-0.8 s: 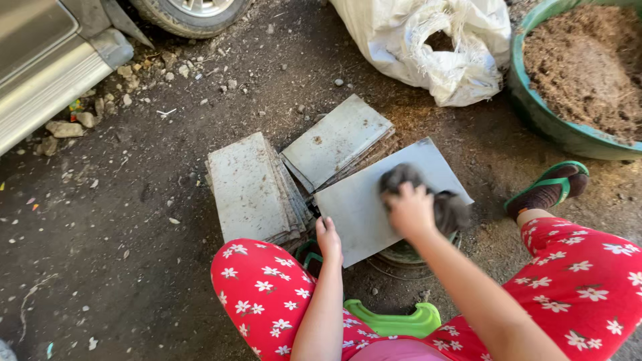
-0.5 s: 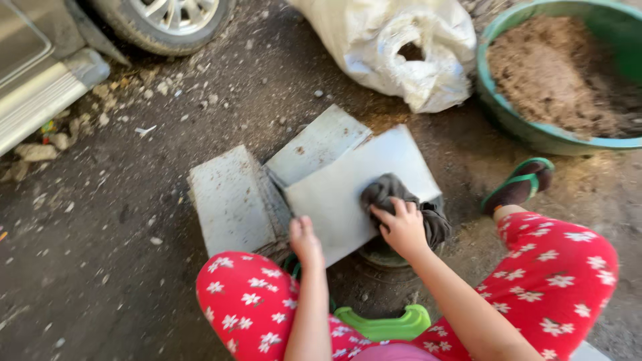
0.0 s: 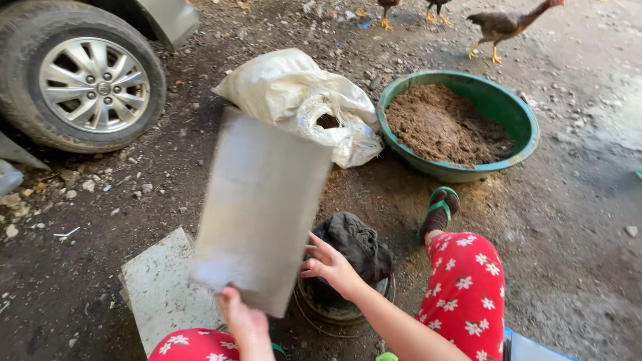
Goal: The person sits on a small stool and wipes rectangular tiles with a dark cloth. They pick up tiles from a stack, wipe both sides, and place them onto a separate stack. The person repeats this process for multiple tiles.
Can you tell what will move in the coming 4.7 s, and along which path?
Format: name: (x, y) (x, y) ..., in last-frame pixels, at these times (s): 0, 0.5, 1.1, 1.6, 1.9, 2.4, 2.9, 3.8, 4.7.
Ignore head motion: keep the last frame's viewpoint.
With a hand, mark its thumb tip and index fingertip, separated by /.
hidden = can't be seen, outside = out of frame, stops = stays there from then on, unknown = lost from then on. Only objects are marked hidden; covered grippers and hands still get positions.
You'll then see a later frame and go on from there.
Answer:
rectangular grey metal tile: (263, 211) (586, 221) outside outside (520, 341) hidden hidden hidden hidden
rectangular grey metal tile: (260, 220) (260, 220) (260, 220) (260, 220) (260, 220) (260, 220) (260, 220) (270, 215) (210, 177)
left hand: (225, 288)/(228, 280) (268, 268)/(269, 258) (253, 279)/(257, 270) (254, 285)/(253, 278) (240, 273)/(238, 267) (233, 252)/(240, 256) (273, 267)/(250, 271) (291, 247)/(294, 254) (189, 198)/(180, 194)
right hand: (311, 257)/(310, 233) (612, 274)/(604, 264) outside outside unknown

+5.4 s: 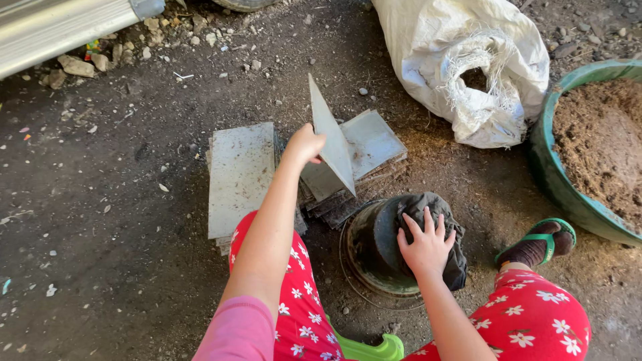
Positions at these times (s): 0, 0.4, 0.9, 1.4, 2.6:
dark cloth: (433, 233) (434, 232) (444, 207) (423, 230) (514, 195)
rectangular grey metal tile: (332, 135) (324, 147) (379, 219) (399, 243) (400, 234)
left hand: (325, 135)/(316, 134) (305, 142)/(307, 140) (346, 236)/(347, 226) (342, 261)/(345, 256) (331, 235)/(337, 237)
right hand: (400, 232)/(405, 214) (404, 230)/(406, 212) (447, 189)/(447, 169) (405, 248)/(404, 231) (480, 193)/(477, 178)

